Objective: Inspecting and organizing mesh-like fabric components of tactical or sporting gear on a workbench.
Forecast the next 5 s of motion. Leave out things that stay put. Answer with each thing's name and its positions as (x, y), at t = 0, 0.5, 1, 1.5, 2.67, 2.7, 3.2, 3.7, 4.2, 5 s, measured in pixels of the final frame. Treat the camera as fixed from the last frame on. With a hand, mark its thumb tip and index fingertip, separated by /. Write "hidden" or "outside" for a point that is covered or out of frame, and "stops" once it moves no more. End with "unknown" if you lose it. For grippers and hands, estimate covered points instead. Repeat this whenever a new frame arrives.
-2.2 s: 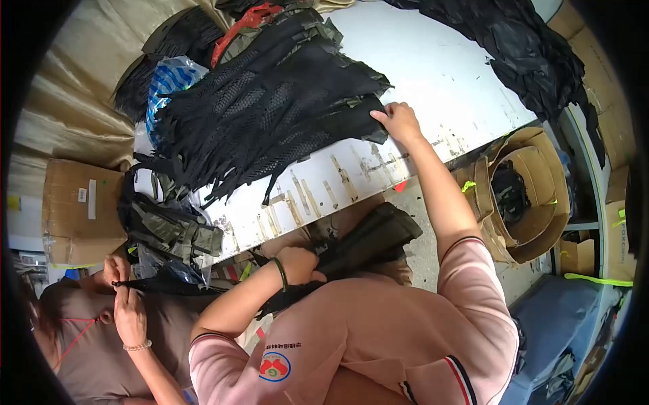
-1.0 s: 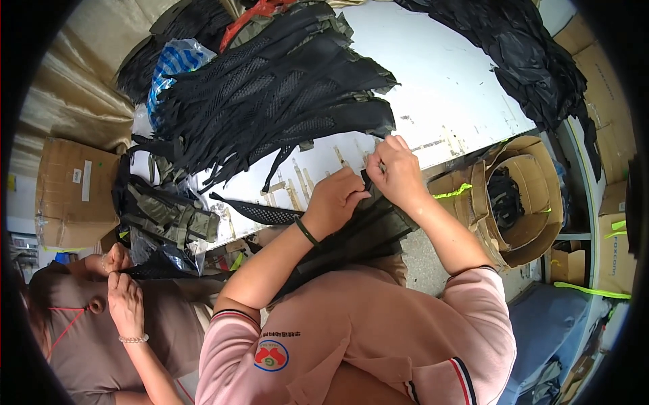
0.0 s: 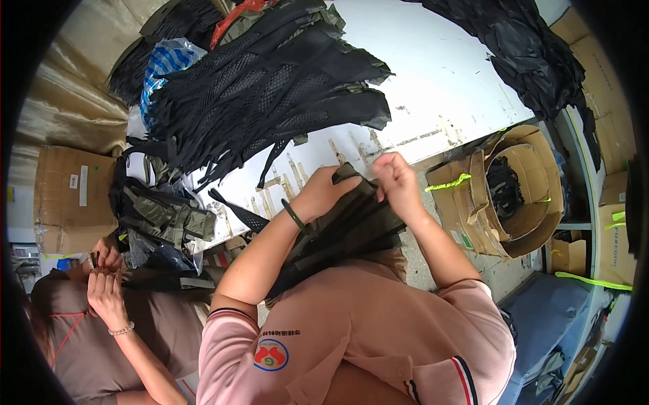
olive and black mesh strap: (330, 213) (348, 203) (345, 224) (345, 224) hidden hidden hidden hidden hidden hidden
olive and black mesh strap: hidden hidden (327, 112) (330, 160) (328, 217) (326, 216) (331, 203) (332, 206) (349, 227) (347, 241)
olive and black mesh strap: hidden hidden hidden (327, 128) (327, 128) (327, 128) (327, 128) (327, 128) (327, 128) (327, 198)
left hand: (357, 181)/(355, 177) (329, 231)/(324, 228) (315, 263)/(296, 251) (362, 159)/(362, 146) (361, 188)/(356, 187) (361, 187)/(356, 187) (339, 169)/(345, 163) (354, 174)/(354, 177) (299, 264)/(287, 258) (346, 171)/(347, 172)
right hand: (375, 169)/(377, 169) (420, 168)/(429, 172) (379, 109)/(394, 115) (381, 153)/(384, 153) (366, 167)/(371, 178) (364, 171)/(367, 182) (371, 183)/(368, 179) (365, 176)/(368, 167) (433, 187)/(440, 190) (360, 174)/(366, 156)

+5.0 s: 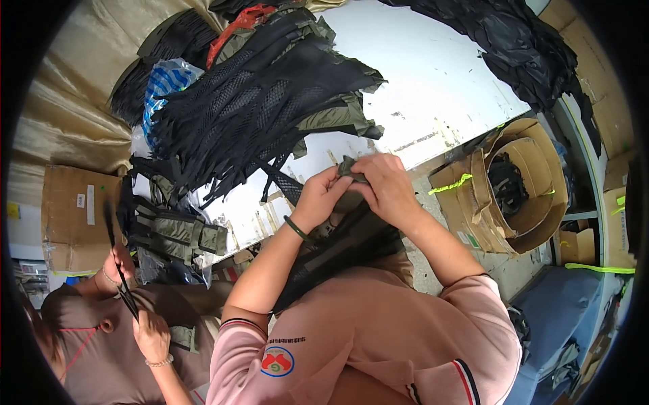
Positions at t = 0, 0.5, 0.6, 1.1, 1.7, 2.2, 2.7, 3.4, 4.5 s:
olive and black mesh strap: (330, 208) (326, 218) (326, 221) (324, 222) (320, 229) (349, 228) (348, 236) (348, 236) hidden
olive and black mesh strap: hidden hidden hidden (326, 120) (326, 120) (326, 120) (322, 121) (324, 169) (331, 222)
left hand: (347, 180)/(348, 181) (354, 205)/(343, 204) (355, 208)/(346, 206) (340, 192)/(343, 185) (353, 191)/(355, 195) (296, 270)/(280, 267) (331, 220)/(327, 207) (354, 156)/(349, 153) (361, 204)/(352, 199)
right hand: (359, 182)/(363, 164) (353, 170)/(359, 170) (359, 163)/(366, 169) (365, 206)/(358, 205) (360, 198)/(369, 195) (431, 189)/(438, 191) (358, 117)/(370, 118) (374, 173)/(378, 147) (365, 160)/(369, 163)

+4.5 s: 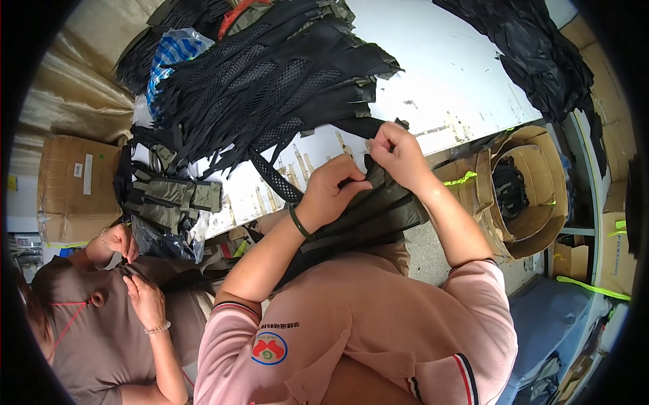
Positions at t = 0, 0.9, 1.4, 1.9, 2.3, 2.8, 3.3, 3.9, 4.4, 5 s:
olive and black mesh strap: (335, 202) (328, 198) (332, 198) (339, 220) (340, 224) hidden hidden hidden hidden hidden
olive and black mesh strap: hidden hidden hidden (319, 112) (316, 121) (324, 190) (330, 202) (317, 200) (317, 209) (343, 230)
left hand: (366, 188)/(357, 182) (348, 169)/(354, 160) (352, 174)/(349, 176) (291, 265)/(284, 253) (338, 157)/(330, 132) (367, 150)/(361, 146) (376, 172)/(359, 168) (351, 160)/(354, 153) (357, 166)/(353, 171) (300, 266)/(289, 260)
right hand: (375, 144)/(378, 148) (376, 172)/(377, 169) (375, 162)/(378, 161) (435, 191)/(441, 186) (370, 106)/(372, 101) (373, 150)/(375, 133) (376, 144)/(382, 144) (378, 159)/(369, 154) (389, 152)/(391, 147) (420, 212)/(427, 213)

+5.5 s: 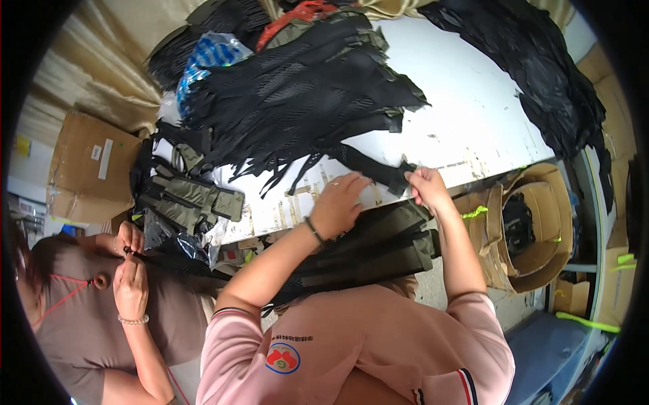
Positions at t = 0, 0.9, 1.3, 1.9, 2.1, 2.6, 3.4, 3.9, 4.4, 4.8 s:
olive and black mesh strap: (355, 160) (344, 208) (344, 213) (346, 220) (345, 223) (346, 233) (344, 219) (343, 223) (361, 222) (361, 252)
left hand: (363, 206)/(368, 185) (385, 209)/(377, 205) (384, 210)/(376, 207) (391, 222)/(382, 218) (396, 256)/(393, 255) (384, 218)/(383, 211) (375, 194)/(374, 192) (384, 202)/(382, 202) (374, 240)/(373, 234) (306, 285)/(300, 271)
right hand: (408, 174)/(415, 186) (393, 192)/(391, 189) (395, 201)/(397, 182) (394, 197)/(398, 197) (425, 165)/(429, 174) (395, 207)/(393, 203) (417, 184)/(418, 180) (392, 184)/(392, 180) (415, 171)/(409, 176) (429, 218)/(432, 220)

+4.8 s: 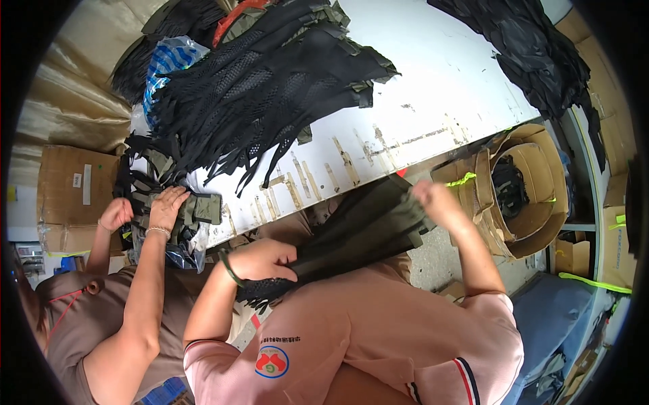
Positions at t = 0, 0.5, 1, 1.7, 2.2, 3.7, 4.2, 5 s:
olive and black mesh strap: hidden hidden (320, 122) (322, 164) (315, 150) (311, 165) (308, 164) (311, 158)
pile of olive and black mesh straps: (267, 81) (268, 78) (280, 90) stops
left hand: (293, 279)/(286, 266) (287, 108)/(272, 71) (309, 166)/(318, 149) (320, 163)/(320, 162) (299, 145)/(301, 140) (355, 193)/(345, 189) (363, 171)/(361, 164) (362, 171)/(354, 158)
right hand: (413, 194)/(416, 195) (345, 178)/(348, 168) (362, 160)/(360, 148) (371, 134)/(357, 143) (355, 200)/(353, 188) (363, 160)/(372, 167) (369, 161)/(362, 159) (381, 145)/(385, 144)

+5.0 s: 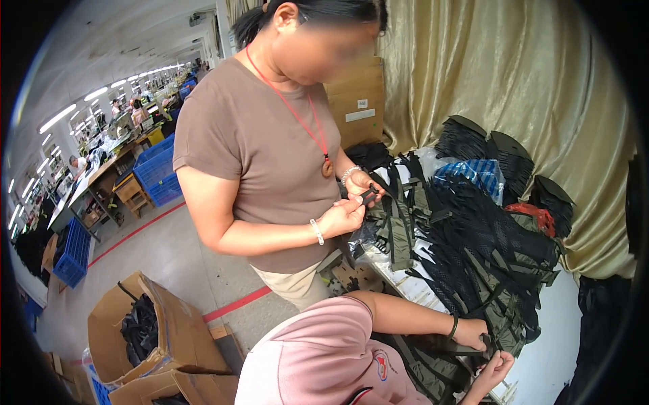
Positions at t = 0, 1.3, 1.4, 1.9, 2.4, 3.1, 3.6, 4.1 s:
olive and black mesh strap: (477, 319) (440, 357) (445, 360) hidden hidden hidden hidden hidden
olive and black mesh strap: hidden (470, 337) (471, 336) (474, 335) (471, 335) (455, 334) (459, 337) (461, 336)
left hand: (481, 352)/(483, 344) (422, 356)/(431, 345) (447, 357)/(457, 348) (475, 353)/(485, 347) (480, 354)/(480, 347) (466, 357)/(469, 353) (483, 345)/(488, 346) (476, 351)/(473, 351)
right hand: (499, 353)/(500, 355) (470, 376)/(487, 366) (469, 373)/(480, 365) (474, 363)/(479, 366) (487, 358)/(496, 353) (479, 358)/(474, 360) (476, 363)/(479, 359) (479, 356)/(475, 360)

